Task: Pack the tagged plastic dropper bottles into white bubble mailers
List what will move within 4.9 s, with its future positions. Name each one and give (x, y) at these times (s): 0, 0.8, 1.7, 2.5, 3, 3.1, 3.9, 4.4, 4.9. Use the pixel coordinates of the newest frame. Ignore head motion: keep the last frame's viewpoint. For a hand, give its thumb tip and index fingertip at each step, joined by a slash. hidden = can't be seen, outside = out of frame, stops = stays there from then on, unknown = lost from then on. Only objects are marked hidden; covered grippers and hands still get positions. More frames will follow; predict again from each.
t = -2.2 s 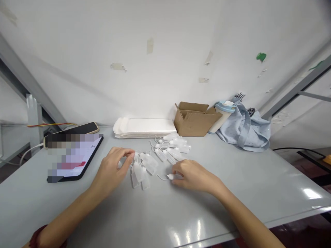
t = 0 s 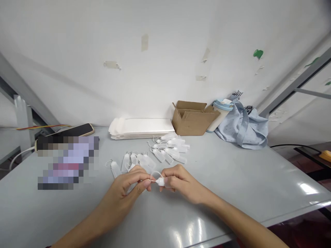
translucent dropper bottle with tethered cap: (165, 182) (156, 182) (141, 186) (121, 184) hidden hidden hidden hidden hidden
translucent dropper bottle with tethered cap: (159, 156) (159, 156) (159, 156) (159, 155) (164, 154) (163, 156) (160, 163) (160, 164) (160, 166)
left hand: (150, 179)/(150, 193) (147, 178)/(153, 182) (136, 168)/(134, 181) (125, 164)/(113, 174) (135, 160)/(135, 160) (141, 165)/(142, 157) (142, 163)/(139, 178) (142, 162)/(135, 181) (142, 163)/(134, 182)
right hand: (164, 181)/(164, 192) (154, 183)/(156, 190) (139, 199)/(143, 187) (159, 163)/(156, 158) (164, 155)/(163, 152) (163, 156)/(163, 154) (161, 162)/(161, 161) (161, 163)/(161, 163) (161, 165)/(161, 164)

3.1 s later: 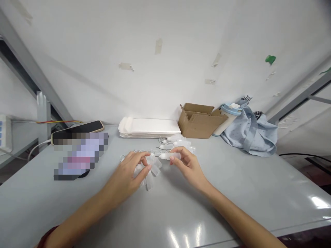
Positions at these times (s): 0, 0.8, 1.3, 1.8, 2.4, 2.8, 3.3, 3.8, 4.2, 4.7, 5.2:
translucent dropper bottle with tethered cap: (171, 156) (169, 163) (169, 164) (169, 165) (167, 171) (168, 174) (171, 165) (166, 170) (143, 171) (146, 175) (146, 175)
left hand: (149, 164)/(149, 156) (151, 162)/(147, 176) (151, 161)/(143, 178) (151, 161)/(143, 179) (152, 168)/(144, 185) (151, 173)/(146, 188) (145, 160)/(148, 170) (148, 170)/(149, 177) (136, 152)/(131, 163) (135, 152)/(135, 155) (144, 162)/(146, 154)
right hand: (171, 156)/(170, 155) (170, 162)/(169, 161) (170, 163)/(169, 163) (170, 164)/(168, 164) (168, 172)/(167, 169) (168, 175)/(168, 174) (171, 167)/(171, 165) (167, 171)/(167, 168) (166, 161)/(165, 153) (173, 162)/(173, 161) (175, 158)/(167, 159)

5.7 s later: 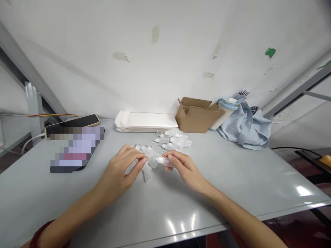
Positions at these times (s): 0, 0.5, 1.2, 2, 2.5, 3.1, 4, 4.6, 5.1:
translucent dropper bottle with tethered cap: (165, 161) (164, 164) (164, 167) (164, 168) (164, 168) (164, 169) stops
left hand: (145, 161)/(148, 163) (148, 160)/(147, 171) (148, 162)/(146, 175) (147, 163)/(146, 175) (148, 163)/(146, 176) (147, 162)/(146, 177) (148, 163)/(146, 178) (150, 169)/(148, 182) (152, 173)/(152, 181)
right hand: (168, 154)/(161, 162) (167, 157)/(161, 166) (165, 158)/(160, 168) (166, 159)/(160, 169) (165, 159)/(161, 171) (166, 158)/(161, 172) (166, 158)/(163, 171) (164, 163)/(165, 175) (165, 161)/(165, 173)

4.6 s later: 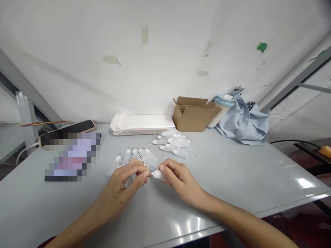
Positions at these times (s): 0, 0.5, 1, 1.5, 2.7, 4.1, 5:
translucent dropper bottle with tethered cap: (161, 176) (162, 174) (161, 175) (133, 165) (146, 165) stops
translucent dropper bottle with tethered cap: (167, 148) (167, 148) (167, 148) (167, 148) (160, 157) (156, 170) (156, 170)
left hand: (147, 173)/(146, 187) (149, 176)/(150, 185) (147, 172)/(148, 179) (128, 148)/(124, 159) (137, 157)/(138, 150) (144, 175)/(148, 181) (142, 173)/(144, 178)
right hand: (160, 166)/(162, 178) (162, 164)/(163, 175) (161, 165)/(163, 177) (169, 154)/(164, 150) (168, 153)/(161, 153) (165, 166)/(156, 167) (164, 165)/(154, 169)

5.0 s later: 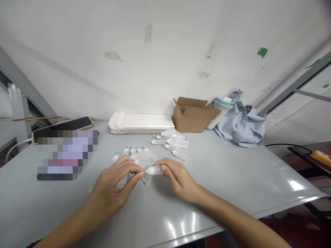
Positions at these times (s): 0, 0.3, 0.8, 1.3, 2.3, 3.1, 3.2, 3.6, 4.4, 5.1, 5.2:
translucent dropper bottle with tethered cap: (156, 170) (155, 170) (136, 172) hidden hidden hidden hidden hidden (133, 170) stops
translucent dropper bottle with tethered cap: (179, 156) (179, 156) (179, 154) (166, 163) (162, 167) (159, 171) (159, 171) (158, 174) (116, 160) (120, 174) (120, 174)
left hand: (142, 173)/(143, 178) (143, 172)/(143, 179) (127, 157)/(126, 164) (139, 166)/(143, 163) (143, 166)/(144, 173) (144, 171)/(146, 177) (144, 172)/(145, 179) (143, 173)/(147, 180) (115, 139)/(111, 152) (126, 150)/(124, 152) (126, 150)/(124, 151)
right hand: (164, 165)/(153, 169) (162, 167)/(153, 169) (176, 155)/(178, 153) (167, 166)/(167, 165) (163, 163)/(161, 173) (159, 167)/(160, 175) (158, 167)/(159, 177) (157, 168)/(156, 178) (169, 153)/(165, 147) (172, 155)/(165, 153) (171, 156)/(165, 153)

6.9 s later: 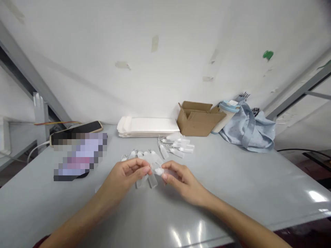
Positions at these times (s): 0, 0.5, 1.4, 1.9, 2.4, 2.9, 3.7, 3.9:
translucent dropper bottle with tethered cap: (164, 173) (164, 173) (164, 175) (162, 180) (163, 179) (137, 154) (149, 158) (149, 158)
translucent dropper bottle with tethered cap: (163, 151) (163, 151) (163, 151) (163, 151) (163, 151) (163, 151) (172, 154) (172, 156)
left hand: (149, 166)/(149, 170) (150, 166)/(150, 171) (149, 168)/(149, 172) (148, 178)/(154, 181) (149, 176)/(154, 182) (121, 147)/(122, 152) (133, 155)/(134, 153) (143, 164)/(145, 157)
right hand: (161, 174)/(159, 173) (162, 173)/(159, 174) (161, 173)/(159, 179) (161, 179)/(159, 185) (160, 179)/(159, 182) (164, 162)/(162, 149) (174, 154)/(171, 153) (175, 155)/(173, 154)

